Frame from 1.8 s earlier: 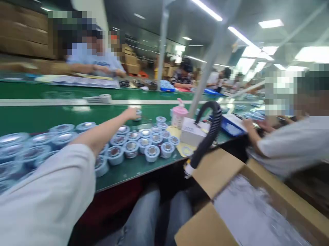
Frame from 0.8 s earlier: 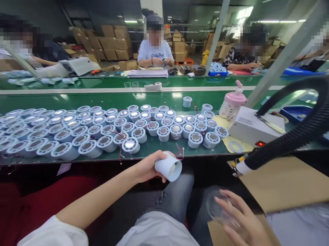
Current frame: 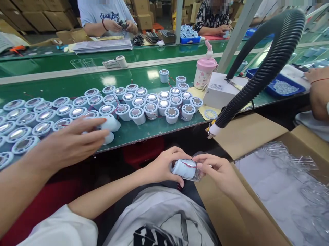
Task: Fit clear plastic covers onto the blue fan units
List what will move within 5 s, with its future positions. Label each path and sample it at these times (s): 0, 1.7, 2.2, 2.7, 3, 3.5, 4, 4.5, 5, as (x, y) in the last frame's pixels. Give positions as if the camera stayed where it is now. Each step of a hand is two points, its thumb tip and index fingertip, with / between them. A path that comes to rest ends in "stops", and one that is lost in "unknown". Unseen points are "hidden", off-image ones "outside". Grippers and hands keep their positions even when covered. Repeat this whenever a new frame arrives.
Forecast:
blue fan unit: (184, 169) (22, 120) (29, 118) stops
clear plastic cover: (189, 171) hidden hidden (186, 174) (183, 160) (185, 170) (186, 168) (187, 171) (188, 172)
blue fan unit: hidden (101, 143) (103, 142) (131, 170) (165, 175) (182, 169) (184, 167) (185, 171) (185, 172)
left hand: (188, 187)/(193, 160) (32, 121)/(17, 125) (110, 141)/(92, 144) (121, 153)/(132, 160) (174, 169)/(176, 171) (183, 188)/(188, 159) (182, 184)/(188, 153) (181, 191)/(190, 156) (181, 192)/(190, 157)

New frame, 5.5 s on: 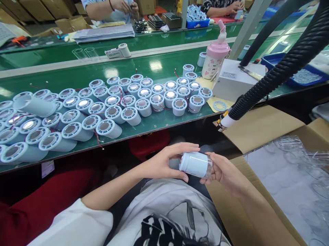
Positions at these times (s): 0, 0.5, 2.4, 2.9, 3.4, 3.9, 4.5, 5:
clear plastic cover: (197, 165) (198, 162) (150, 66) stops
blue fan unit: (194, 164) (195, 161) (150, 65) stops
blue fan unit: (109, 128) (109, 128) (109, 128) (104, 132) (129, 143) (183, 153) (193, 154) (197, 158)
clear plastic cover: hidden hidden hidden hidden (196, 163) (201, 158) (196, 154) (199, 159)
left hand: (189, 185)/(201, 151) (193, 179)/(198, 149) (147, 44)/(144, 60) (118, 134)/(97, 129) (127, 134)/(132, 136) (193, 164)/(192, 147) (194, 166)/(197, 143) (194, 177)/(203, 144)

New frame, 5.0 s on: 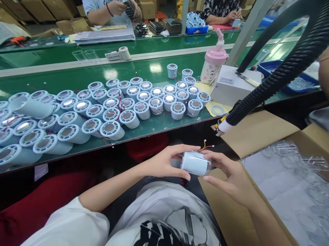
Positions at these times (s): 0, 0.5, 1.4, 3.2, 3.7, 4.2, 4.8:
blue fan unit: (195, 163) (195, 165) (196, 167) hidden (156, 69) stops
clear plastic cover: (197, 164) (198, 166) (199, 167) hidden (156, 70) stops
blue fan unit: (112, 130) (112, 130) (112, 130) (112, 130) (112, 130) (129, 153) (184, 161)
clear plastic cover: hidden hidden hidden hidden hidden (201, 171) (199, 163)
left hand: (192, 183)/(202, 149) (191, 185)/(203, 152) (189, 185)/(204, 155) unknown
right hand: (204, 178)/(203, 158) (206, 169)/(203, 157) (209, 153)/(198, 170) outside unknown

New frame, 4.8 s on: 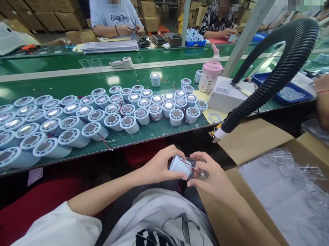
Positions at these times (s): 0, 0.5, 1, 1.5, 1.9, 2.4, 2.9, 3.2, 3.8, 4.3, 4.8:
blue fan unit: (180, 167) (186, 172) (186, 171) (188, 176) (189, 177) (190, 178) (178, 165) (179, 169) (187, 177) (177, 162) (167, 159)
clear plastic cover: (197, 169) (190, 172) (190, 172) (191, 177) (193, 178) (194, 178) (207, 174) (202, 178) (195, 179) (212, 172) (205, 145)
left hand: (189, 182)/(187, 162) (188, 189)/(195, 160) (185, 189)/(192, 155) (183, 200)/(196, 162) (184, 199)/(197, 163) (182, 199)/(197, 165) (177, 181)/(182, 156) (178, 189)/(182, 159) (182, 200)/(194, 164) (179, 179)/(179, 155) (170, 176)/(167, 147)
right hand: (188, 183)/(198, 181) (200, 161)/(202, 174) (195, 186)/(195, 169) (197, 183)/(197, 168) (202, 168)/(198, 174) (199, 161)/(193, 185) (217, 161)/(208, 173) (209, 163)/(202, 176) (201, 165)/(191, 186) (218, 164)/(211, 174) (210, 147)/(204, 149)

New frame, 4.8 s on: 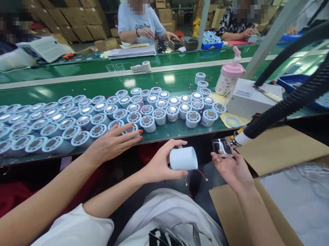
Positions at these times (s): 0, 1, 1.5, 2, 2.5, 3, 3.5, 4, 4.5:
blue fan unit: (183, 159) hidden hidden (78, 112) stops
clear plastic cover: (222, 148) (220, 152) (207, 153) (205, 170) (214, 174) (206, 170) (209, 177) (210, 179) (211, 181)
blue fan unit: hidden hidden hidden (170, 158) (198, 169) (203, 169) (207, 176) (207, 178) (208, 180)
right hand: (228, 151)/(221, 152) (220, 149)/(212, 155) (214, 152)/(209, 159) (207, 179)/(201, 166) (208, 178)/(207, 182) (213, 181)/(211, 174) (214, 192)/(215, 171) (217, 182)/(214, 171) (219, 169)/(213, 178)

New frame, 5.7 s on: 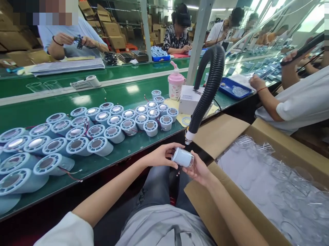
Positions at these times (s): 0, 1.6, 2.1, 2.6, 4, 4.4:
clear plastic cover: (185, 159) hidden (104, 99) stops
blue fan unit: (182, 157) hidden (103, 98) stops
blue fan unit: (100, 146) (100, 146) (100, 146) (121, 174) (169, 178) (168, 179)
clear plastic cover: hidden hidden hidden (186, 179) (172, 178) (171, 179)
right hand: (190, 150)/(180, 160) (288, 178)/(294, 176) unknown

